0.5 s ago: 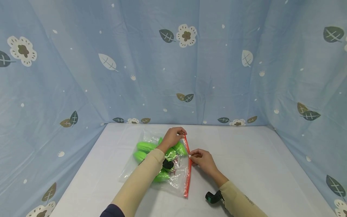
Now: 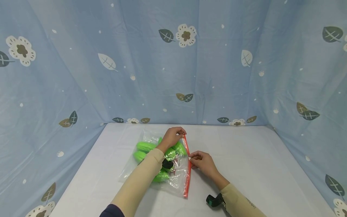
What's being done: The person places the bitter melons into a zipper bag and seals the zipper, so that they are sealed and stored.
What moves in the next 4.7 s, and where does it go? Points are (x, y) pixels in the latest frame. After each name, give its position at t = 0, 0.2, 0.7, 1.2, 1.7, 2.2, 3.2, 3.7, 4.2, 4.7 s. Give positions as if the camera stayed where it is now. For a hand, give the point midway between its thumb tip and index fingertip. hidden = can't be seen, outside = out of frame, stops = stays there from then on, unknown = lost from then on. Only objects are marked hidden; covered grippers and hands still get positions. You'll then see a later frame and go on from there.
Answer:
right hand: (189, 160) (188, 161) (189, 164) (189, 168) (188, 172) (189, 179) (191, 190) (192, 193) (194, 194) (199, 181)

